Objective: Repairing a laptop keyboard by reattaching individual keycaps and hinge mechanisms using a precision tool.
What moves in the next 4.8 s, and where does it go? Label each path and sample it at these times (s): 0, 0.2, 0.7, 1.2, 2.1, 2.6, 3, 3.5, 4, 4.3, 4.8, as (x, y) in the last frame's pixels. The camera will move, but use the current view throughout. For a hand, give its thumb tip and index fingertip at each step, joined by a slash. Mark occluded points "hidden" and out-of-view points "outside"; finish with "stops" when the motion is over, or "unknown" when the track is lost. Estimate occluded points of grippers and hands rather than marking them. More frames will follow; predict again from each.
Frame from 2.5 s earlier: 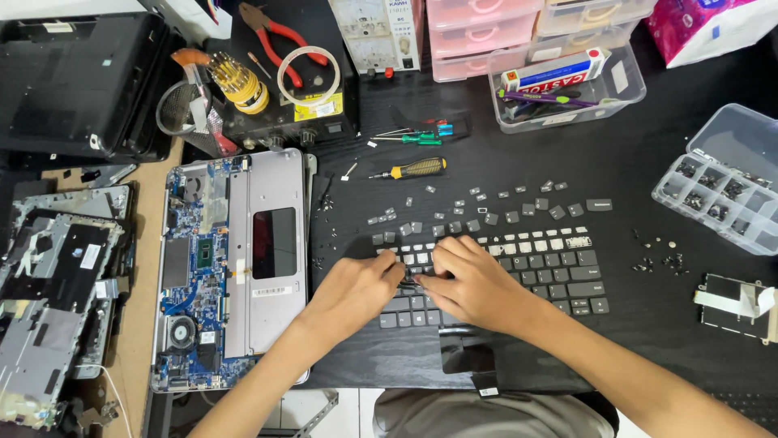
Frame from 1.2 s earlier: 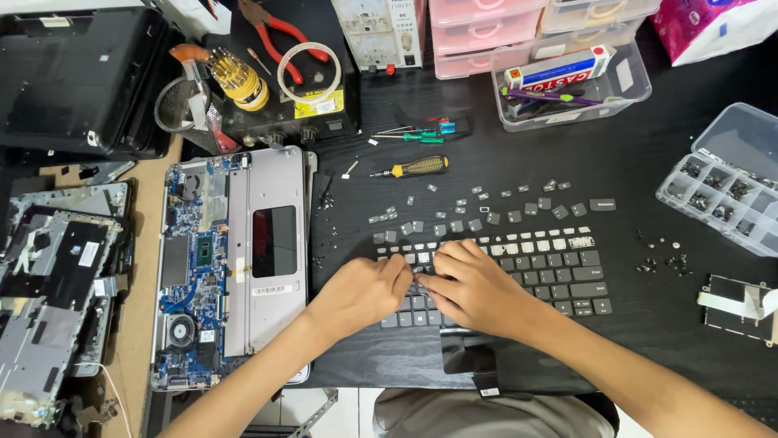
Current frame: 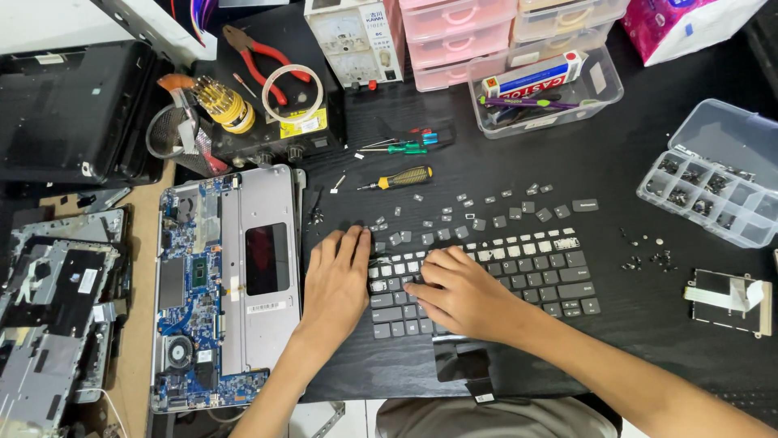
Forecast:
curved black tweezers: (376, 260) (375, 259) (363, 206) (397, 168) (362, 199) (350, 228) (351, 224) (365, 220) (373, 200) (367, 191) (386, 195)
yellow and black screwdriver: (402, 179) (402, 179) (402, 179) (417, 157) (404, 135) stops
left hand: (356, 270)/(367, 234) (353, 267)/(366, 232) (348, 226)/(363, 212) (393, 172)/(402, 159) (359, 204)/(366, 191) (358, 225)/(361, 222) (351, 231)/(356, 219) (372, 216)/(369, 215) (375, 203)/(374, 199) (363, 197)/(367, 188) (381, 197)/(383, 194)
right hand: (416, 297)/(410, 293) (416, 297)/(410, 293) (416, 297)/(412, 294) (419, 294)/(411, 291) (424, 283)/(413, 279) (386, 230)/(383, 225) (381, 229)/(381, 220) (388, 209)/(388, 203) (401, 184)/(400, 176) (398, 184)/(397, 179) (398, 188)/(399, 183)

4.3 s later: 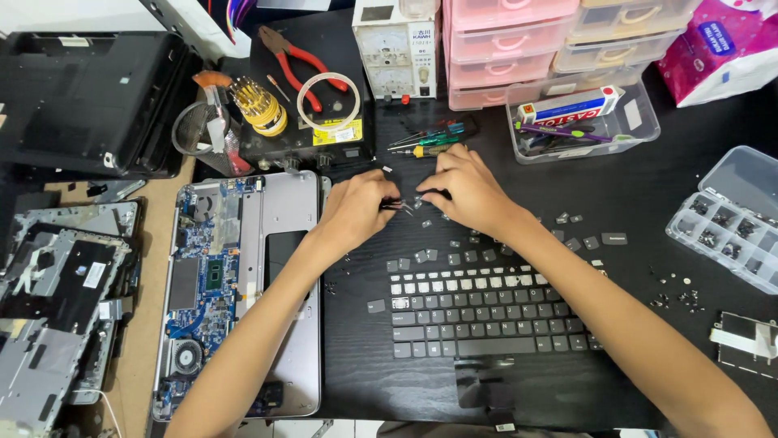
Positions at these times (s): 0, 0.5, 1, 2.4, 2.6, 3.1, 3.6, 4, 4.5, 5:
curved black tweezers: (395, 204) (414, 210) (413, 201) (437, 211) (438, 199) (471, 232) (475, 200) (462, 189) (498, 232) (494, 194)
left hand: (390, 209)/(395, 201) (409, 211)/(411, 208) (406, 201)/(408, 200) (431, 215)/(433, 211) (427, 203)/(431, 198) (467, 229)/(465, 228) (463, 202)/(461, 201) (455, 189)/(452, 193) (491, 232)/(492, 223) (486, 194)/(481, 194)
right hand: (426, 200)/(426, 195) (426, 203)/(427, 199) (442, 204)/(440, 197) (466, 212)/(468, 207) (460, 201)/(461, 197) (502, 221)/(499, 214) (497, 216)/(498, 217) (481, 191)/(490, 196) (559, 185)/(560, 163) (524, 230)/(527, 222)

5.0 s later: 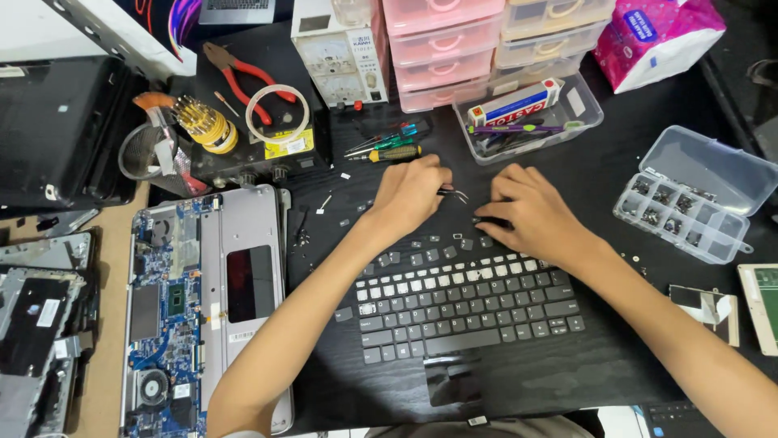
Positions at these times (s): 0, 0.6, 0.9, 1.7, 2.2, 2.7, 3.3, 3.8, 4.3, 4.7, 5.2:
curved black tweezers: (451, 192) (424, 183) (444, 185) (482, 216) (485, 196) (519, 226) (501, 217) (501, 195) (526, 208) (510, 200) (346, 225)
left hand: (443, 192)/(438, 193) (419, 185)/(423, 182) (439, 181)/(437, 185) (482, 215)/(480, 208) (473, 184)/(466, 192) (499, 213)/(504, 213) (484, 215)/(486, 214) (473, 187)/(480, 184) (493, 194)/(501, 198) (499, 182)/(493, 186) (354, 204)/(356, 207)
right hand: (481, 225)/(483, 217) (454, 182)/(467, 196) (464, 182)/(467, 186) (526, 198)/(523, 190) (525, 215)/(518, 200) (536, 213)/(525, 199) (522, 213)/(516, 201) (531, 198)/(529, 192) (541, 215)/(538, 203) (522, 188)/(519, 183) (518, 182)/(516, 177)

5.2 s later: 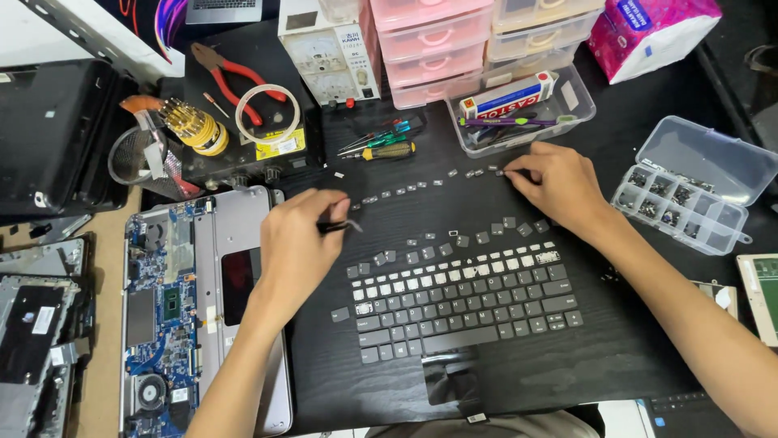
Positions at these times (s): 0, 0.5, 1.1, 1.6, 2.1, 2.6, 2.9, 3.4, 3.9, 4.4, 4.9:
curved black tweezers: (337, 225) (318, 292) (331, 308) (335, 276) (332, 251) (356, 252) (367, 264) (365, 242) (380, 248) (380, 246) (407, 251)
square dark gray keycap: (353, 271) (353, 271) (353, 271) (350, 270) (341, 236) hidden hidden hidden hidden hidden hidden
square dark gray keycap: (379, 259) (379, 259) (379, 259) (379, 259) (379, 259) (379, 259) (379, 259) (373, 243) hidden hidden hidden
left hand: (344, 203)/(347, 206) (325, 267)/(326, 259) (336, 286)/(341, 289) (347, 281)/(348, 262) (326, 256)/(335, 230) (345, 252)/(356, 236) (381, 262)/(371, 249) (365, 240)/(367, 231) (386, 245)/(385, 239) (386, 243)/(385, 233) (405, 246)/(412, 239)
right hand: (512, 177)/(509, 171) (517, 171)/(511, 155) (497, 188)/(482, 168) (532, 226)/(524, 225) (528, 227)/(523, 229) (522, 230)/(517, 231) stops

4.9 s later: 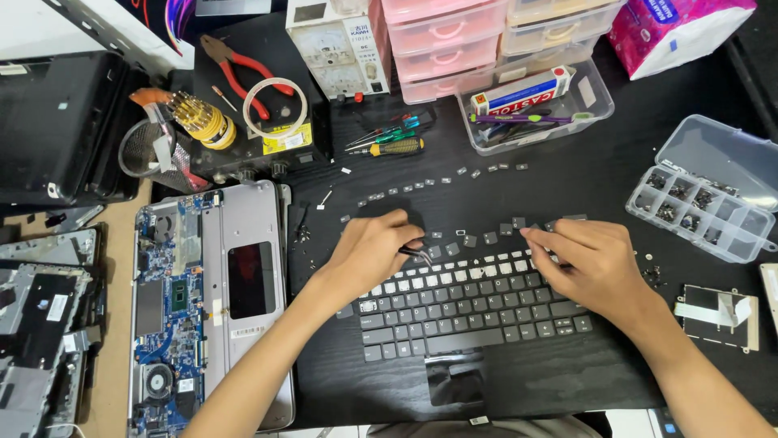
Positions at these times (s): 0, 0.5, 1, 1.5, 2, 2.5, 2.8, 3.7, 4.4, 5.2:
curved black tweezers: (413, 252) (411, 249) (400, 224) (421, 233) (366, 186) (405, 221) (401, 219) (413, 213) (435, 198) (378, 221)
left hand: (412, 247)/(419, 239) (404, 244)/(411, 241) (392, 227)/(400, 216) (409, 233)/(419, 225) (386, 189)/(388, 192) (395, 228)/(401, 220) (395, 223)/(401, 218) (404, 219)/(410, 212) (420, 204)/(433, 192) (376, 221)/(384, 217)
right hand: (531, 234)/(530, 238) (533, 235)/(527, 236) (533, 235)/(531, 237) (533, 233)/(530, 235) (533, 234)/(529, 234) (534, 233)/(529, 234) (533, 233)/(529, 233) (532, 234)/(530, 237) (533, 235)/(529, 235) (473, 218)/(468, 208)

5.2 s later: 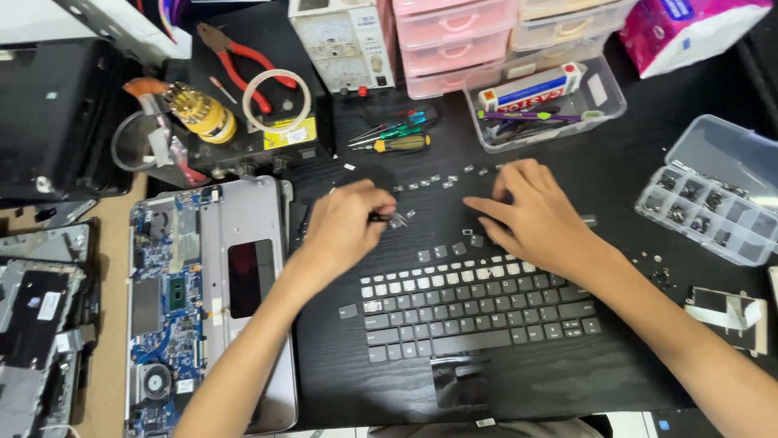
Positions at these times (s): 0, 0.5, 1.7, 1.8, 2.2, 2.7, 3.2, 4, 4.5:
curved black tweezers: (385, 218) (394, 175) (401, 185) (400, 185) (413, 206) (392, 198) (405, 212) (378, 201) (399, 195)
left hand: (383, 218)/(391, 214) (390, 177)/(394, 179) (398, 186)/(396, 189) (396, 186)/(396, 186) (405, 211)/(404, 209) (388, 201)/(391, 203) (405, 218)/(401, 214) (375, 206)/(372, 208) (393, 195)/(390, 202)
right hand: (483, 216)/(477, 205) (459, 210)/(452, 191) (429, 203)/(421, 190) (432, 198)/(429, 184) (425, 185)/(428, 181) (432, 187)/(432, 184) (453, 191)/(448, 186) (426, 200)/(412, 193) (433, 198)/(422, 192)

